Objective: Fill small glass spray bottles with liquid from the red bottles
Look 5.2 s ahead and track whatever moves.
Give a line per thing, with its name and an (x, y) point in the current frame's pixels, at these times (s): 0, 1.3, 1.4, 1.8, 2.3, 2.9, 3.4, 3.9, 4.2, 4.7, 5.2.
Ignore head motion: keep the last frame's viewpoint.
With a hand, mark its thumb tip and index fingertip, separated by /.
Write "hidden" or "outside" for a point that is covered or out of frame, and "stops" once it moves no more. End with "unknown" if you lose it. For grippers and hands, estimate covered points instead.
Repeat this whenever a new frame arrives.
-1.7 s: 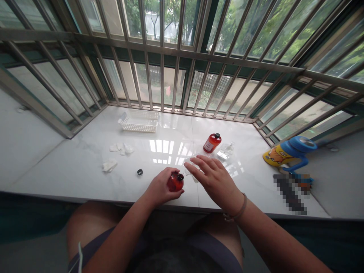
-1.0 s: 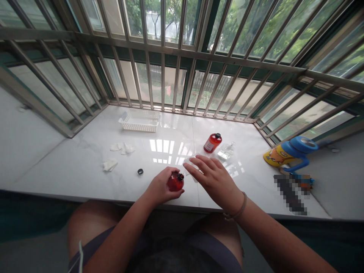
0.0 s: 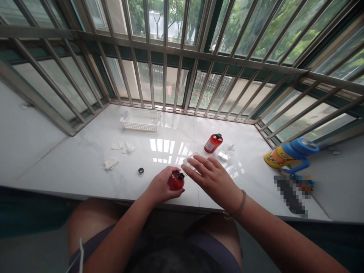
small clear glass bottle: (192, 166) (191, 160) (191, 160) (190, 159) (189, 159) (187, 164) (187, 170) (186, 170) (186, 170) (184, 168) (182, 168)
right hand: (195, 174)/(183, 167) (194, 173)/(181, 169) (194, 173)/(181, 169) (193, 173)/(181, 169) (192, 172)/(180, 170) (191, 173)/(179, 170) (193, 170)/(179, 166) (187, 170)/(173, 167) (189, 169)/(173, 165) (191, 172)/(170, 165) (191, 172)/(170, 166)

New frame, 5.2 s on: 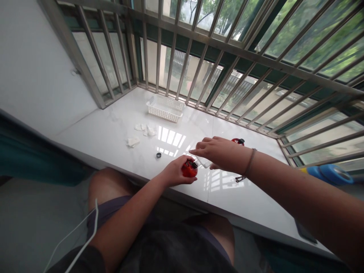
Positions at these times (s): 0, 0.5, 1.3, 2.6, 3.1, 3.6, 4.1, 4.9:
red bottle: (189, 169) (188, 168) (192, 169) (192, 170) (190, 169) (191, 162) stops
small clear glass bottle: (204, 161) (203, 159) (205, 159) (202, 160) (205, 160) (218, 171) (233, 175) (239, 173)
small black bottle cap: (159, 155) (159, 155) (159, 155) (159, 155) (159, 155) (159, 155) (159, 155) (179, 164)
left hand: (196, 181)/(194, 162) (195, 180)/(193, 162) (199, 178)/(194, 161) (199, 179)/(194, 162) (198, 179)/(193, 161) (200, 174)/(191, 153) (164, 157)/(161, 150) (184, 168)/(178, 163)
right hand: (212, 167)/(192, 156) (209, 169)/(190, 151) (209, 171)/(194, 149) (209, 170)/(192, 152) (207, 173)/(194, 152) (213, 174)/(219, 163) (226, 177)/(238, 168) (202, 194)/(205, 183)

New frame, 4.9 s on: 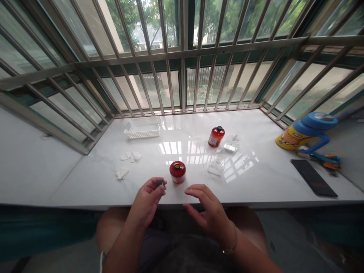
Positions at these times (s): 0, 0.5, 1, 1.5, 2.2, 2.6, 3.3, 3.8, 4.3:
small black bottle cap: (161, 183) (176, 201) (181, 200) (181, 200) (180, 202) (182, 198) (185, 193) (179, 166) (177, 166)
left hand: (165, 185)/(163, 180) (182, 209)/(174, 198) (186, 207)/(177, 199) (184, 205)/(178, 202) (183, 205)/(178, 203) (184, 203)/(181, 200) (186, 195)/(186, 194) (178, 180)/(170, 162) (184, 173)/(178, 157)
right hand: (189, 203)/(186, 193) (182, 207)/(180, 200) (187, 202)/(183, 200) (188, 207)/(183, 200) (185, 212)/(180, 205) (186, 210)/(184, 197) (187, 203)/(184, 192) (181, 170)/(178, 164) (178, 173)/(176, 164)

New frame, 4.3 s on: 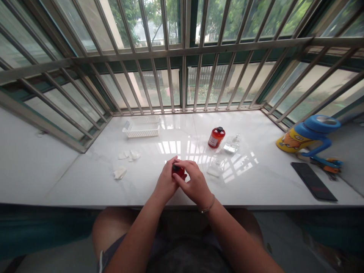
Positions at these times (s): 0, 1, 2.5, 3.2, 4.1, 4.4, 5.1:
white spray nozzle: (135, 155) (135, 155) (136, 154) (150, 159) (231, 165) (226, 160) (214, 171)
left hand: (183, 175)/(177, 158) (185, 175)/(176, 157) (137, 158)/(136, 153) (152, 164)/(144, 157) (203, 195)/(206, 194) (198, 204)/(201, 205) (201, 209)/(200, 197)
right hand: (177, 175)/(175, 165) (182, 178)/(188, 164) (206, 198)/(204, 197) (204, 197)/(202, 192) (225, 167)/(228, 161) (222, 163)/(225, 158) (211, 173)/(211, 168)

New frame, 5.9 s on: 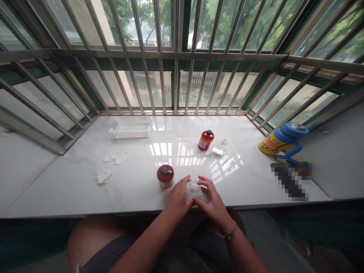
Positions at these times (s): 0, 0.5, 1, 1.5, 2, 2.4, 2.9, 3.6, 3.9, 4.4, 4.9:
red bottle: (166, 176) (166, 176) (166, 176) (166, 176) (166, 176) (166, 176) (168, 171) (207, 156) stops
red bottle: (206, 140) (206, 140) (206, 140) (206, 140) (206, 140) (206, 140) (206, 140) (205, 140) (195, 139) (156, 157) (158, 155)
small clear glass bottle: (196, 192) (196, 192) (196, 192) (196, 192) (196, 192) (199, 188) (233, 163) hidden hidden hidden (228, 165)
small clear glass bottle: (219, 149) (219, 149) (219, 149) (219, 149) (219, 149) (219, 149) (219, 149) hidden hidden hidden (209, 143)
small black bottle cap: (165, 171) (165, 171) (165, 171) (165, 171) (165, 171) (165, 171) (168, 166) (211, 148) stops
white spray nozzle: (194, 187) (194, 187) (194, 187) (194, 188) (194, 187) (199, 182) (236, 158) hidden hidden hidden hidden
left hand: (194, 198)/(191, 177) (195, 197)/(191, 177) (195, 197)/(191, 177) (194, 198)/(191, 177) (193, 197)/(190, 178) (195, 200)/(192, 179) (175, 175)/(165, 166) (198, 168)/(195, 165) (174, 174)/(178, 174) (163, 164)/(146, 149) (163, 156)/(155, 145)
right hand: (195, 198)/(197, 185) (192, 200)/(196, 186) (193, 199)/(200, 190) (194, 197)/(205, 179) (195, 191)/(202, 185) (201, 183)/(209, 181) (234, 157)/(242, 153) (208, 134)/(210, 131) (192, 133)/(195, 130) (196, 130)/(196, 127) (208, 140)/(210, 136)

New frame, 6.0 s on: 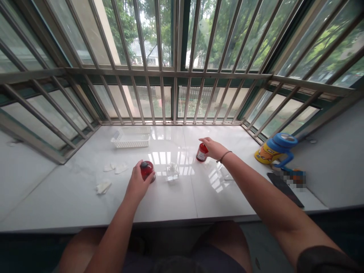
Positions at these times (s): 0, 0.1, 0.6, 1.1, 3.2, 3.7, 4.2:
small clear glass bottle: (226, 174) (226, 174) (229, 172) (217, 160) stops
small clear glass bottle: (172, 174) (172, 174) (172, 174) (172, 174) (184, 194) stops
left hand: (153, 172)/(143, 160) (153, 173)/(143, 162) (147, 173)/(136, 161) (177, 180)/(169, 166) (192, 202)/(182, 185) (191, 201)/(179, 189) (190, 200)/(182, 185)
right hand: (207, 154)/(200, 141) (207, 153)/(204, 138) (228, 178)/(232, 168) (204, 172)/(204, 166) unknown

